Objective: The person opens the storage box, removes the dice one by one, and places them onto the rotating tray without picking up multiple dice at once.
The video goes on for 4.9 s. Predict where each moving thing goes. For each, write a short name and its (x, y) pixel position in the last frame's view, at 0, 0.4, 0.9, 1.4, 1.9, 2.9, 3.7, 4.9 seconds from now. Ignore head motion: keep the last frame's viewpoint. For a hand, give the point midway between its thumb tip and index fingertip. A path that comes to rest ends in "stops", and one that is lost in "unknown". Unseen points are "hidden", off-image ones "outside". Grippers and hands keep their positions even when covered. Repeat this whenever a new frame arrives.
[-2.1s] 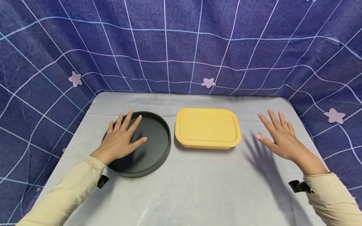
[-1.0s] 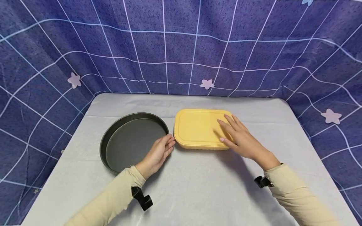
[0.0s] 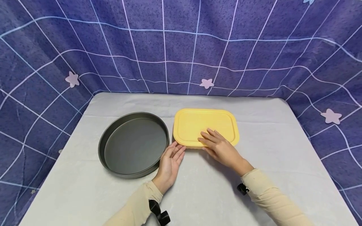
yellow plastic box lid: (206, 127) (206, 127) (206, 127) (206, 126) (207, 126) (219, 99) (263, 127) (263, 139)
left hand: (171, 144) (171, 144) (174, 144) (178, 143) stops
right hand: (197, 144) (197, 144) (197, 144) (198, 142) (203, 139) (234, 104) (274, 119) (275, 136)

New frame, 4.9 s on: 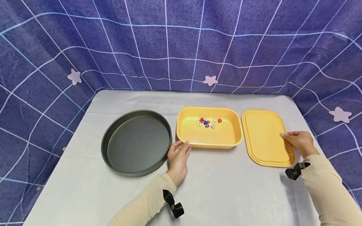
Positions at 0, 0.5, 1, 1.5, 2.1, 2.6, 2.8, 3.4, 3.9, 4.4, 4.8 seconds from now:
left hand: (182, 142) (182, 142) (182, 142) (191, 149) (122, 107) (104, 110) (109, 116) (108, 127) stops
right hand: (281, 135) (281, 137) (281, 137) (281, 138) (280, 134) (280, 133) (281, 133) (280, 132) (278, 129) (254, 115) (229, 114)

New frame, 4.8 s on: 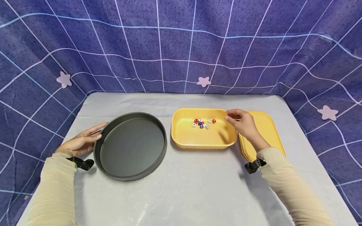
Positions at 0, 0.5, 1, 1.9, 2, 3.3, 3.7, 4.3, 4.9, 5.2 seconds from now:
white die: (208, 127) (208, 127) (208, 127) (207, 127) (207, 127) (163, 131) (142, 146) (139, 150) stops
right hand: (222, 115) (208, 121) (205, 127) (204, 128) (204, 128) (159, 132) (138, 147) (135, 151) (135, 151) (135, 148)

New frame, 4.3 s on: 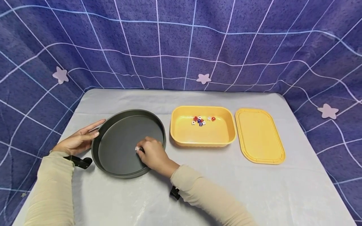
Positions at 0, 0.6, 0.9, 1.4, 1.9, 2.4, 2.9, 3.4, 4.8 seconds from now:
red die: (213, 119) (213, 119) (213, 119) (213, 119) (213, 119) (213, 119) (213, 119) (214, 118) (198, 113)
right hand: (133, 149) (134, 149) (134, 146) (154, 129) (183, 119) (204, 116) (209, 118) (209, 119) (194, 114)

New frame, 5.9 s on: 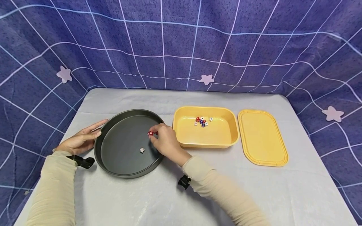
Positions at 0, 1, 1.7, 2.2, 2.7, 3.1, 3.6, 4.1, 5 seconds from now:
red die: (150, 134) (144, 144) stops
right hand: (146, 134) (141, 145) (141, 145) (142, 134) (163, 119) (185, 113) (204, 113) (208, 118) (208, 119)

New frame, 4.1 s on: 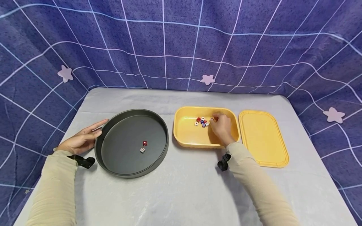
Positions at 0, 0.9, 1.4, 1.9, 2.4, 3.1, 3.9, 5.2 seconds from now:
white die: (212, 119) (212, 119) (212, 119) (212, 118) (205, 114) (162, 124) (140, 140) (139, 143)
right hand: (208, 118) (209, 119) (209, 119) (208, 120) (201, 116) (158, 124) (136, 141) (138, 136)

